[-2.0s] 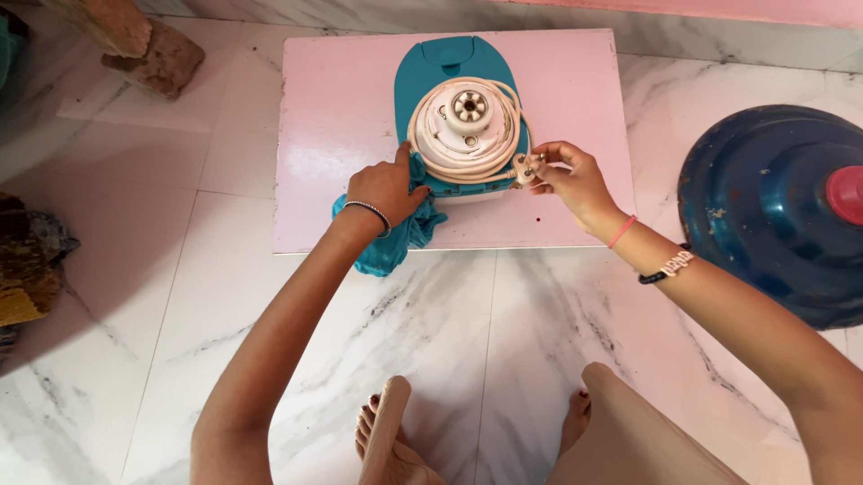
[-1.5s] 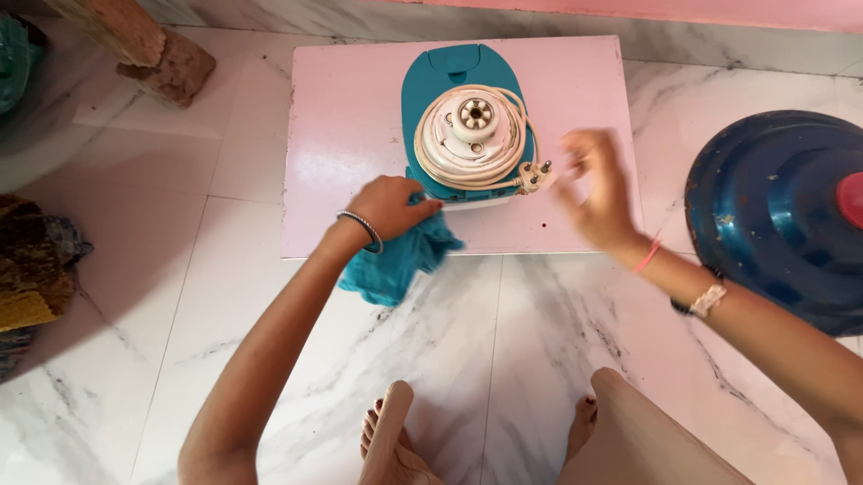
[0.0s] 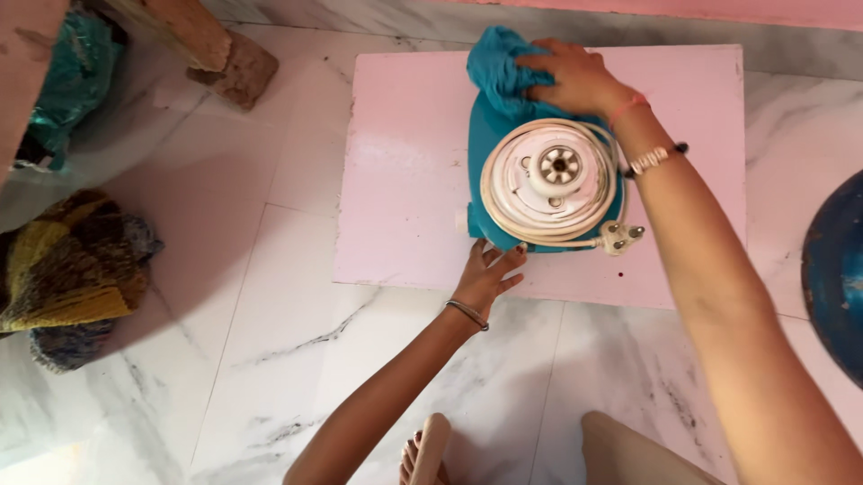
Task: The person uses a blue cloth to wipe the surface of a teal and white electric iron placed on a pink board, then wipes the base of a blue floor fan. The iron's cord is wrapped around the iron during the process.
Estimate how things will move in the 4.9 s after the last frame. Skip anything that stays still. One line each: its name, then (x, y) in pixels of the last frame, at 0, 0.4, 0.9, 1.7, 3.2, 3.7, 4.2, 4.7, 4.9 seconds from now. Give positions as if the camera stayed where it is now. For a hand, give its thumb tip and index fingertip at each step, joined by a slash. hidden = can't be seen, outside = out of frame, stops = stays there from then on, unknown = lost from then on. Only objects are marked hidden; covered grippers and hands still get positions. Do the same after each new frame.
teal and white appliance with wrapped cord: (545, 167) (553, 166) (575, 164) (544, 171) (555, 196) (574, 177) (569, 173) (568, 163) (573, 167)
blue cloth: (508, 69) (571, 71) (686, 167) (642, 151) (653, 249) (684, 188) (680, 251) (530, 233) (489, 196)
left hand: (520, 251)/(497, 233) (503, 240)/(484, 221) (471, 193)/(476, 198) (461, 221)/(452, 221) (500, 240)/(515, 244) (554, 232)/(557, 233) (531, 240)/(532, 242) (469, 204)/(490, 222) (446, 198)/(457, 196)
right hand: (529, 99)/(518, 62) (577, 75)/(577, 53) (693, 162)/(705, 141) (648, 150)/(641, 141) (656, 235)/(656, 205) (697, 182)/(690, 150) (674, 255)/(685, 228) (560, 267)/(546, 234) (502, 249)/(467, 214)

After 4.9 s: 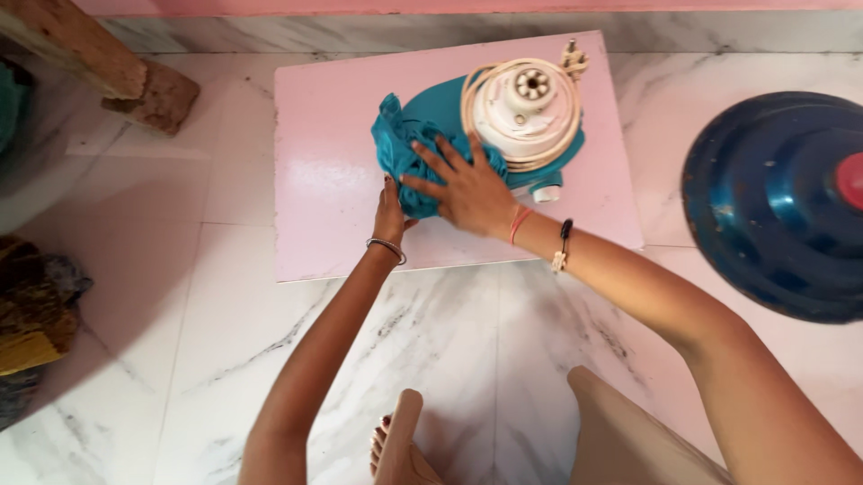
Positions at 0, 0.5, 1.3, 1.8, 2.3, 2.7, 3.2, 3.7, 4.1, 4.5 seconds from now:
blue cloth: (421, 158) (414, 119) (481, 181) (432, 183) (462, 179) (428, 163) (417, 105) (445, 169) (484, 121) (490, 75)
left hand: (387, 178)/(399, 181) (383, 157)/(356, 134) (397, 179)/(387, 159) (390, 176)/(384, 170) (411, 180)/(420, 165) (405, 168)/(410, 156) (379, 154)/(376, 134) (377, 134)/(399, 135) (407, 135)/(393, 124) (403, 140)/(389, 129)
right hand: (439, 204)/(404, 176) (405, 115)/(406, 91) (486, 221)/(457, 208) (442, 210)/(414, 206) (480, 205)/(453, 201) (420, 192)/(403, 146) (396, 108)/(393, 73) (432, 200)/(409, 179) (468, 172)/(436, 155) (434, 95)/(439, 73)

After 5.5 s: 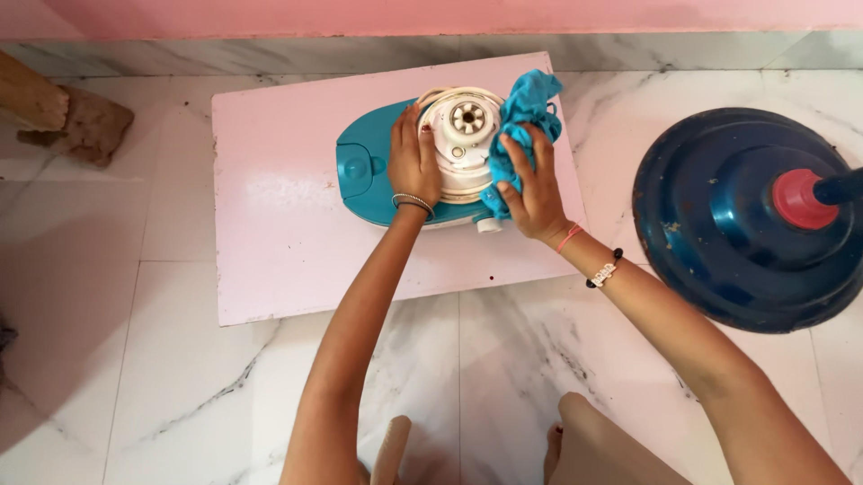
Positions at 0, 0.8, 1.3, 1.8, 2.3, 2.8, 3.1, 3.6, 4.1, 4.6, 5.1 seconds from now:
blue cloth: (525, 132) (514, 154) (518, 111) (557, 139) (470, 128) (482, 125) (497, 132) (518, 206) (414, 206) (430, 203) (435, 202)
left hand: (423, 128)/(414, 105) (427, 128)/(417, 105) (435, 132)/(418, 111) (452, 152)/(416, 122) (434, 183)/(416, 148) (481, 212)/(430, 149) (481, 213)/(425, 152) (463, 198)/(411, 151) (410, 225)/(413, 170) (422, 221)/(426, 164) (432, 228)/(437, 171)
right hand: (499, 181)/(504, 138) (486, 200)/(502, 151) (518, 80)/(511, 68) (586, 87)/(591, 63) (453, 142)/(446, 99) (470, 63)/(491, 64) (503, 101)/(526, 80) (503, 173)/(520, 170) (469, 187)/(466, 181) (547, 174)/(535, 169) (522, 97)/(530, 78)

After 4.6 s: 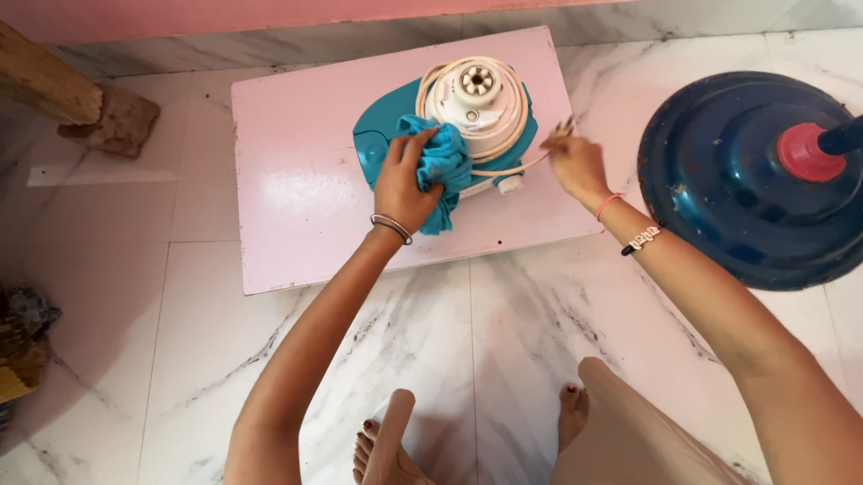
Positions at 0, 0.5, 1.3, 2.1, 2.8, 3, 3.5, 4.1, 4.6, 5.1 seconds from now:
blue cloth: (440, 167) (445, 166) (441, 171) (397, 145) (389, 153) (382, 138) (402, 175) (391, 168) (390, 146) (385, 188)
left hand: (433, 186)/(435, 128) (442, 193)/(446, 136) (437, 188)/(432, 138) (411, 155)/(407, 110) (420, 163)/(408, 122) (410, 132)/(394, 95) (428, 196)/(424, 150) (416, 180)/(410, 141) (403, 153)/(391, 115) (390, 199)/(376, 165)
right hand: (550, 144)/(538, 140) (523, 68)/(530, 49) (531, 68)/(533, 63) (457, 129)/(451, 101) (456, 130)/(451, 101) (454, 132)/(450, 104) (458, 131)/(453, 103) (449, 149)/(446, 109) (445, 189)/(425, 177) (425, 235)/(389, 208)

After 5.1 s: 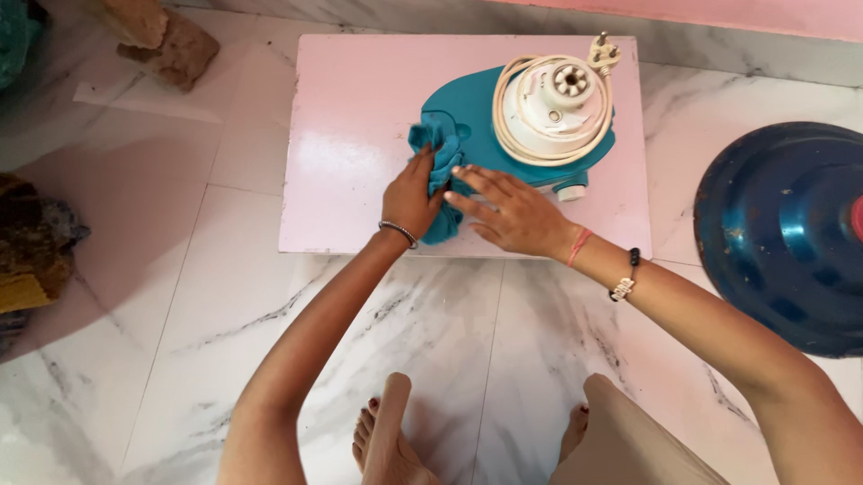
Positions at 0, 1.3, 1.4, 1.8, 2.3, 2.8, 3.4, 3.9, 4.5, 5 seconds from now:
teal and white appliance with wrapped cord: (520, 128) (505, 118) stops
blue cloth: (438, 172) (461, 195) (490, 200) (442, 199) (509, 202) (513, 197) (539, 202) (554, 206) (563, 192) (557, 214)
left hand: (441, 185)/(433, 148) (433, 140)/(427, 150) (435, 141)/(425, 148) (436, 143)/(422, 151) (445, 152)/(406, 116) (455, 208)/(477, 159) (451, 204)/(480, 153) (470, 211)/(501, 183) (469, 215)/(486, 195) (470, 216)/(484, 198)
right hand: (473, 228)/(446, 195) (494, 208)/(462, 210) (522, 209)/(489, 211) (456, 205)/(430, 202) (522, 222)/(498, 211) (524, 212)/(501, 204) (561, 225)/(534, 202) (567, 219)/(564, 185) (593, 206)/(588, 175) (581, 205)/(584, 166)

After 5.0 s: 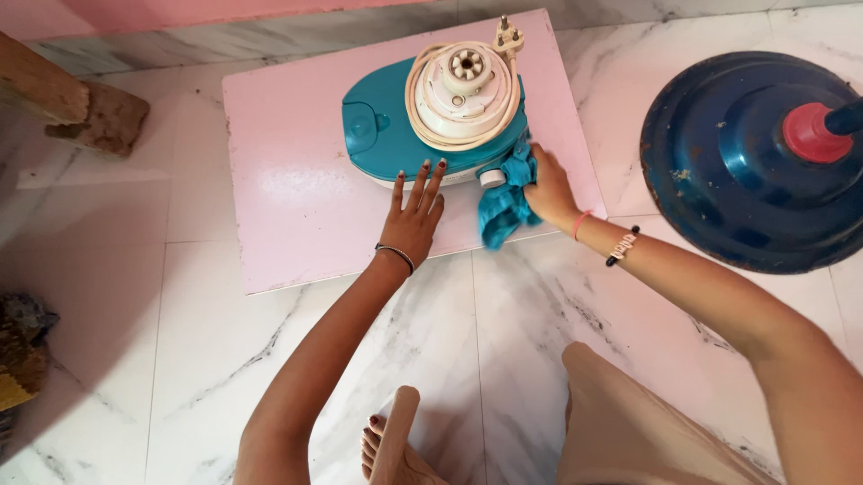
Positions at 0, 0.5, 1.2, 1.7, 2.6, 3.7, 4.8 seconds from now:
teal and white appliance with wrapped cord: (436, 116) (436, 116) (436, 116) (436, 115) (468, 125) (504, 121) (475, 135)
blue cloth: (510, 198) (442, 207) (333, 141) (377, 140) (385, 103) (424, 133) (391, 146)
left hand: (425, 219)/(434, 198) (439, 217)/(419, 206) (321, 155)/(299, 147) (394, 191)/(385, 158) (380, 126)/(355, 100) (426, 131)/(415, 124) (385, 146)/(392, 147)
right hand: (530, 185)/(524, 147) (447, 232)/(440, 204) (416, 191)/(387, 167) (420, 187)/(414, 176) (473, 202)/(483, 169) (547, 149)/(541, 134) (515, 146)/(525, 97)

